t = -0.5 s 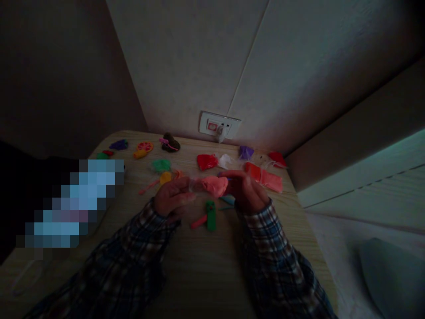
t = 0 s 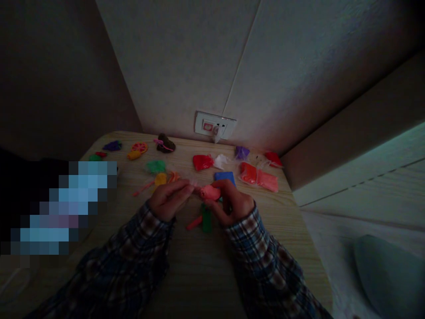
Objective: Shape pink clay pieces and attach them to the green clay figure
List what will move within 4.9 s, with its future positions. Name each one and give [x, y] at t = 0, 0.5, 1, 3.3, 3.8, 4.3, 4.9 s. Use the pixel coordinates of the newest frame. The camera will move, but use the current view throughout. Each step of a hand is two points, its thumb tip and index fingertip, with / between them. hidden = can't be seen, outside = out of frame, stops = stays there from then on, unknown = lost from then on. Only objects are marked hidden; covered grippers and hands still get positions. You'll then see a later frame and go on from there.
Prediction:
plastic bag of pink clay: [206, 191] [201, 196] [197, 199] [196, 201] [201, 199] [199, 206] [199, 202]
left hand: [194, 186]/[201, 191] [194, 186]/[194, 195] [194, 183]/[194, 198] unknown
right hand: [203, 199]/[211, 191] [199, 203]/[208, 205] [203, 206]/[212, 219] [195, 208]/[195, 208] [207, 200]/[209, 212] [204, 205]/[207, 216] [207, 209]/[207, 195]

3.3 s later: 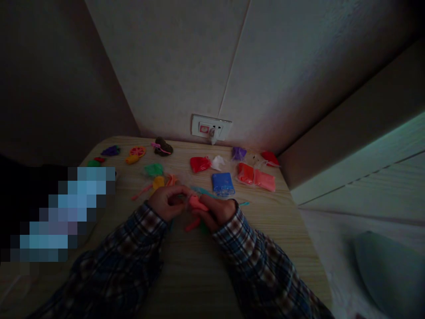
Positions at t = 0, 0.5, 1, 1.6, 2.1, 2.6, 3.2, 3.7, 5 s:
plastic bag of pink clay: [194, 203] [198, 201] [196, 208] [196, 204] [198, 207] [194, 203] [192, 191] stops
right hand: [193, 210]/[193, 210] [204, 202]/[206, 214] [200, 207]/[204, 217] [203, 211]/[204, 197] [196, 211]/[206, 219] [212, 199]/[216, 217] [224, 186]/[211, 180] [203, 200]/[200, 173] [206, 201]/[214, 188]

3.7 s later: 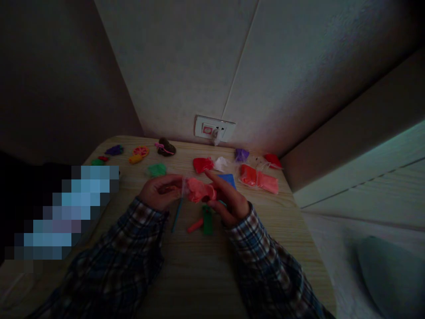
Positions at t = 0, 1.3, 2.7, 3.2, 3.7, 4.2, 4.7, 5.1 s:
plastic bag of pink clay: [195, 190] [195, 192] hidden [181, 177] [184, 178] [188, 180] stops
pink clay piece: [211, 191] [218, 193] [225, 186] [229, 181] [224, 181] [218, 185] [203, 204] [199, 203]
right hand: [207, 201]/[203, 174] [211, 201]/[218, 189] [228, 184]/[227, 181] [227, 181]/[229, 180] [223, 181]/[217, 181] [216, 188]/[214, 186] [201, 210]/[196, 195] [202, 212]/[193, 191]

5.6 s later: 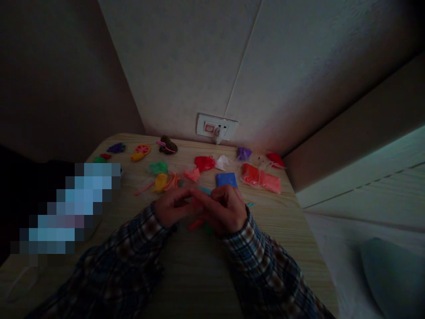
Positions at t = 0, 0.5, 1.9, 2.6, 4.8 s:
pink clay piece: [198, 202] [202, 209] [204, 205] stops

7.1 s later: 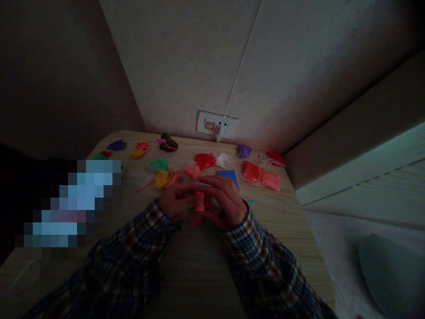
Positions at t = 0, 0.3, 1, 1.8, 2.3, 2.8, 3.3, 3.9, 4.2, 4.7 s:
pink clay piece: [200, 201] [203, 190] [205, 190] [207, 192] [206, 190] [206, 193] stops
right hand: [197, 211]/[196, 188] [199, 209]/[205, 181] [210, 193]/[210, 191] [207, 197]/[207, 189] [207, 195]/[207, 187] [208, 196]/[205, 192] stops

